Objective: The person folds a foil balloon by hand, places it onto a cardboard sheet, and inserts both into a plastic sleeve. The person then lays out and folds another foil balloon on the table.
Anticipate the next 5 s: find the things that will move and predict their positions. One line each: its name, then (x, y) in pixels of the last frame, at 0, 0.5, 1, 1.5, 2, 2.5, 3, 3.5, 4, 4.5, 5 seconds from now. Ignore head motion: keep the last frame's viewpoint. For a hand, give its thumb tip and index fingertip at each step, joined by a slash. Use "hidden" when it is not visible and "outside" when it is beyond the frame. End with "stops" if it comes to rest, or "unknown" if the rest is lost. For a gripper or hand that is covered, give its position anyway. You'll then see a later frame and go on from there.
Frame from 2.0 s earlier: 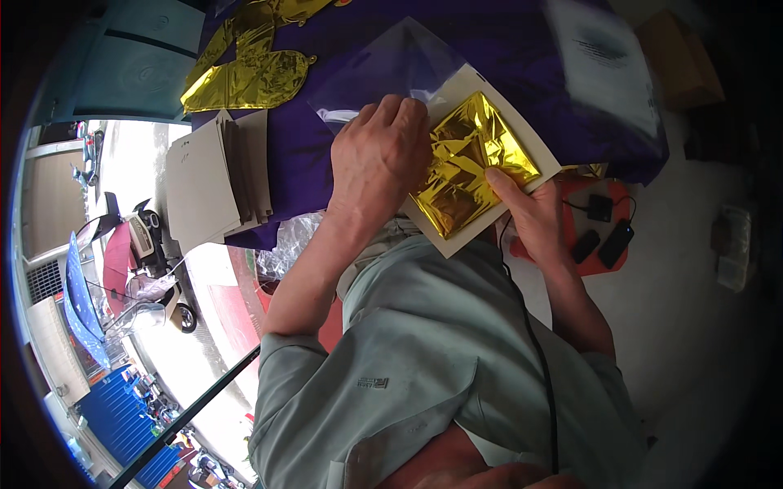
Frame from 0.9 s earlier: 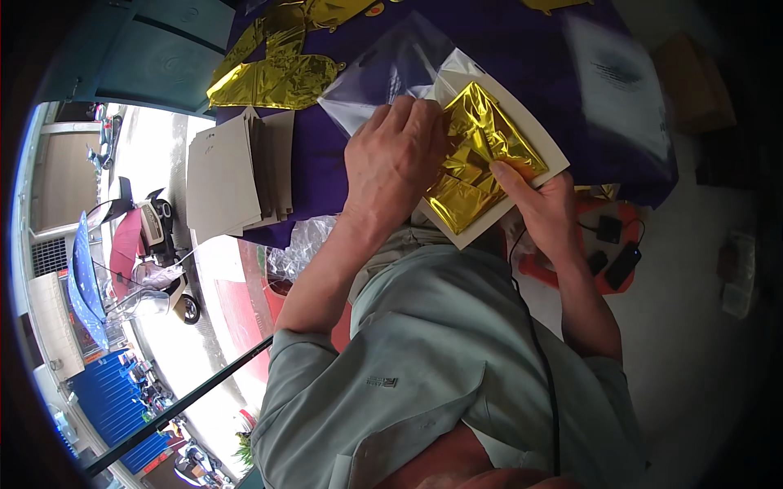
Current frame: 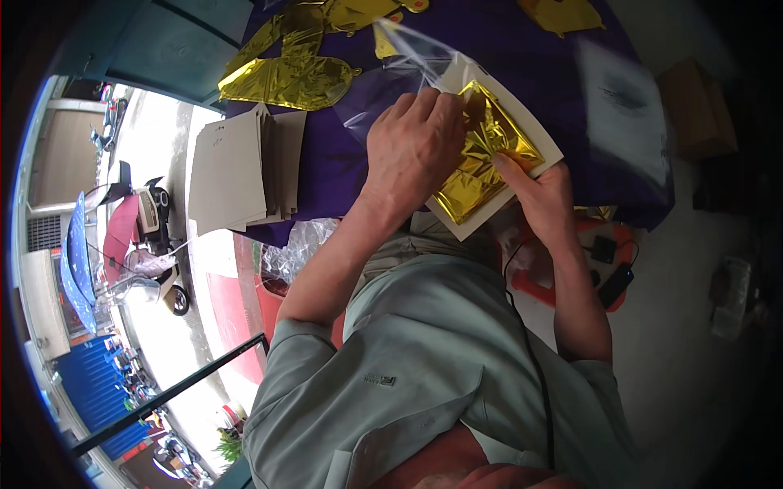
folded gold foil balloon: (477, 150) (483, 140) (485, 124) (489, 121) (492, 119) (463, 112) (455, 97) (441, 19) (427, 1) outside outside
cardboard backing sheet: (477, 147) (482, 137) (483, 120) (485, 117) (488, 116) (459, 109) (449, 95) (441, 23) (427, 4) (428, 0) outside
clear plastic sleeve with warning text: (406, 81) (406, 64) (422, 40) (427, 38) (434, 38) (420, 48) (426, 32) outside outside stops
left hand: (457, 117)/(453, 109) (450, 122)/(446, 107) (371, 101)/(391, 88) (386, 121)/(409, 111) (400, 133)/(427, 130) (405, 119)/(396, 94) (397, 89)/(400, 73) (389, 30)/(395, 23) (391, 34)/(398, 27) (383, 29)/(398, 32) (377, 29)/(392, 33)
right hand: (497, 159)/(492, 152) (502, 150)/(495, 143) (518, 136)/(515, 121) (522, 132)/(521, 116) (525, 131)/(522, 114) (497, 126)/(493, 114) (517, 87)/(510, 62) (496, 16)/(490, 20) (492, 8)/(481, 14) (489, 15)/(477, 24) (483, 21)/(474, 28)

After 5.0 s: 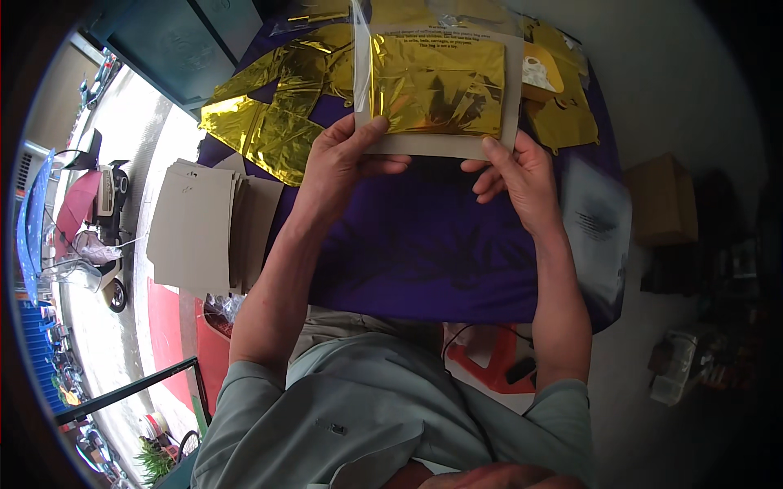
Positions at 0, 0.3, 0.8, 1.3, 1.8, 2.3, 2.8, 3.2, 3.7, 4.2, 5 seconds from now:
folded gold foil balloon: (436, 87) (437, 84) (435, 80) (438, 90) (429, 190) (422, 220) (432, 211) (431, 210) (428, 209) (426, 218) (431, 220)
cardboard backing sheet: (437, 90) (438, 87) (436, 84) (438, 94) (429, 197) (422, 225) (430, 215) (430, 208) (427, 206) (425, 214) (429, 214)
clear plastic sleeve with warning text: (437, 54) (438, 50) (438, 58) (439, 83) (429, 191) (422, 223) (430, 217) (430, 210) (427, 209) (425, 217) (429, 218)
left hand: (379, 118)/(392, 121) (376, 118)/(390, 116) (372, 115)/(385, 120) (379, 121)/(387, 121) (375, 212)/(379, 221) (369, 248)/(374, 261) (365, 251)/(374, 256) (361, 255)/(365, 265) (358, 254)/(362, 267) (358, 251)/(362, 262) (353, 252)/(358, 258)
right hand: (489, 137)/(476, 137) (490, 136)/(476, 137) (491, 132)/(475, 143) (493, 134)/(479, 147) (478, 233)/(466, 240) (475, 266)/(465, 279) (480, 266)/(468, 278) (483, 268)/(468, 281) (488, 264)/(472, 285) (523, 215)/(515, 205) (467, 155)/(464, 172)

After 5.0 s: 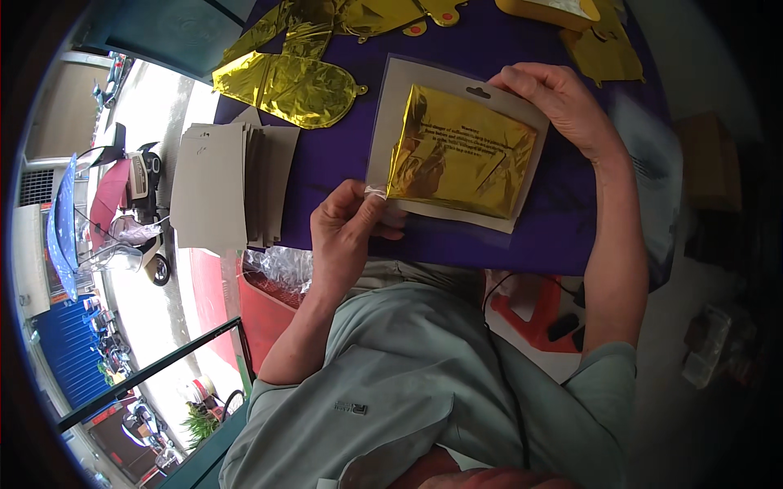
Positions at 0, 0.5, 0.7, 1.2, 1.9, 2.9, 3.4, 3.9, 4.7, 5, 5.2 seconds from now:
folded gold foil balloon: (461, 152) (461, 157) (460, 160) (464, 131) (457, 139) (457, 139) (457, 139) (457, 139) (457, 139) (457, 139) (464, 130)
cardboard backing sheet: (459, 145) (459, 150) (459, 153) (459, 128) (448, 138) (448, 138) (448, 138) (448, 138) (448, 138) (448, 138) (457, 129)
clear plastic sleeve with warning text: (459, 149) (458, 154) (459, 157) (459, 132) (453, 143) (453, 143) (454, 144) (457, 143) (458, 135) (455, 136) (464, 132)
thin translucent straw: hidden hidden hidden hidden hidden (499, 181) (453, 208) (434, 183) (427, 164) hidden hidden
left hand: (378, 193)/(385, 200) (376, 191)/(381, 204) (376, 192)/(381, 206) (398, 181)/(394, 206) (386, 212)/(376, 217) (416, 213)/(406, 184) (421, 202)/(410, 195) (432, 206)/(423, 197) (429, 212)/(424, 195) (430, 215)/(432, 186) (421, 205)/(423, 177)
right hand: (498, 80)/(498, 101) (490, 89)/(497, 103) (503, 80)/(506, 103) (518, 63)/(512, 67) outside (558, 163)/(558, 154) (480, 226)/(486, 226) (455, 214)/(454, 207) (460, 191)/(460, 182) (539, 127)/(552, 101) (531, 128)/(545, 98)

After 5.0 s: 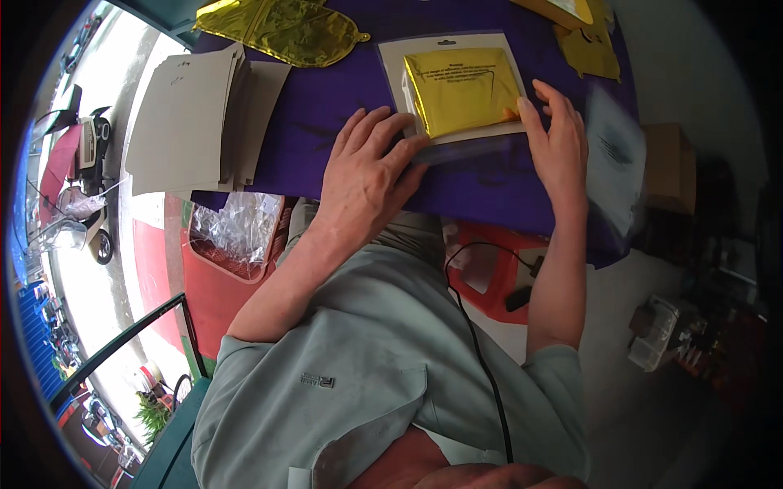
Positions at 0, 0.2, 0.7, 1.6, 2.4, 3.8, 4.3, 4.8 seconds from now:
folded gold foil balloon: (462, 89) (464, 88) (494, 78) (495, 111) (511, 121) (515, 126) (496, 134) (505, 132)
cardboard backing sheet: (454, 87) (458, 86) (489, 76) (495, 109) (512, 119) (515, 125) (496, 131) (506, 131)
clear plastic sleeve with warning text: (454, 93) (458, 92) (489, 83) (491, 113) (504, 120) (505, 124) (486, 131) (497, 131)
left hand: (418, 166)/(424, 137) (409, 156)/(415, 128) (418, 136)/(371, 72) (440, 82)/(439, 76) (450, 47)/(448, 59) (463, 57)/(453, 49) (443, 49)/(431, 45) (450, 50)/(441, 36)
right hand: (527, 99)/(540, 80) (517, 100)/(531, 78) (543, 106)/(534, 96) (533, 75)/(543, 42) (470, 45)/(473, 44) (470, 46)/(468, 46) (455, 50)/(455, 47) (463, 45)/(464, 47)

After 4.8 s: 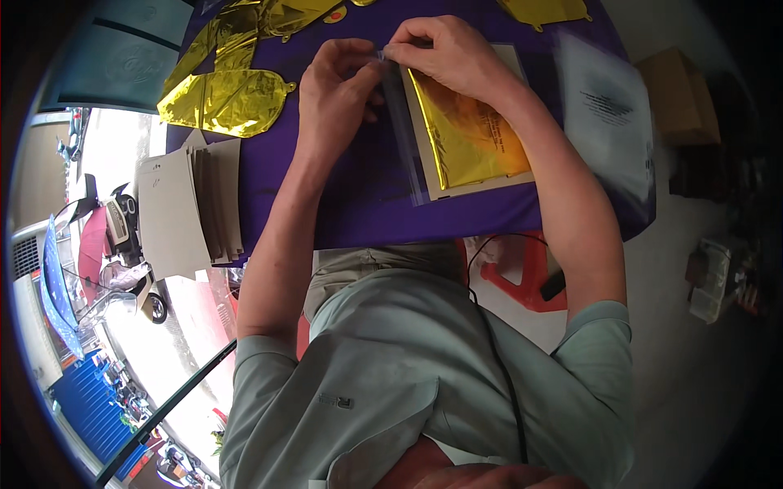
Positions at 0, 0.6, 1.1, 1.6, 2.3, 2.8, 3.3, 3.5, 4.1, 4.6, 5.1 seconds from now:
folded gold foil balloon: (467, 130) (474, 121) (472, 127) (475, 128) (474, 126) (468, 125) (471, 127) (469, 128) (465, 131) (475, 124) (497, 115)
cardboard backing sheet: (469, 127) (473, 118) (472, 127) (477, 126) (474, 124) (470, 123) (474, 126) (473, 126) (471, 129) (481, 123) (501, 114)
clear plastic sleeve with warning text: (464, 128) (466, 120) (465, 129) (470, 128) (469, 124) (465, 123) (467, 127) (467, 127) (464, 130) (475, 123) (496, 116)
thin adhesive liner strip: hidden hidden hidden hidden hidden hidden hidden hidden hidden (398, 96) (276, 271)
left hand: (379, 63)/(370, 50) (386, 62)/(378, 54) (404, 71)/(387, 63) (398, 70)/(387, 67) (389, 68)/(380, 54) (393, 66)/(382, 55) (400, 69)/(386, 64) (400, 67)/(385, 66) (391, 66)/(379, 69) (370, 88)/(372, 98) (226, 295)/(234, 299)
right hand: (392, 51)/(399, 51) (397, 53)/(404, 54) (410, 48)/(416, 54) (408, 47)/(416, 58) (404, 45)/(411, 52) (401, 51)/(406, 55) (409, 51)/(412, 55) (408, 52)/(412, 56) (401, 49)/(411, 56) (415, 38)/(425, 43) (436, 27)/(437, 27)

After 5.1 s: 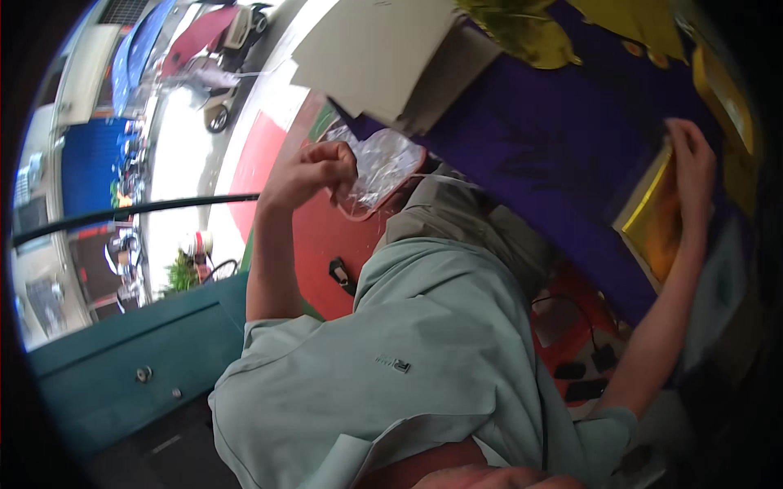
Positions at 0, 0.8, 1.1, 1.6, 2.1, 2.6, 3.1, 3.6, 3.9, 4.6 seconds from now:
folded gold foil balloon: (655, 215) (641, 216) (635, 211) (629, 231) (630, 219) (624, 225) (621, 234) (619, 232) (617, 231) (624, 229)
cardboard backing sheet: (657, 218) (643, 217) (637, 212) (632, 226) (631, 217) (622, 221) (620, 223) (616, 223) (615, 222) (621, 219)
clear plastic sleeve with warning text: (653, 215) (638, 216) (632, 210) (627, 225) (626, 216) (618, 223) (617, 226) (615, 224) (614, 222) (621, 219)
thin adhesive liner strip: (410, 178) (330, 196) hidden hidden hidden hidden hidden hidden hidden hidden
left hand: (342, 160)/(345, 170) (322, 186)/(321, 188) (336, 192)/(332, 194) (382, 193)/(381, 189) (527, 209)/(538, 186) (553, 230)/(583, 181) (554, 241)/(578, 231) (561, 232)/(574, 225) (560, 224)/(575, 215) (552, 278)/(601, 261)
right hand: (669, 120)/(665, 118) (638, 118)/(632, 106) (634, 117)/(627, 107) (609, 130)/(604, 120) (572, 248)/(622, 206) (586, 278)/(632, 249) (599, 292)/(613, 280) (614, 303)/(623, 306) (622, 299)/(629, 306) (625, 300)/(632, 305)

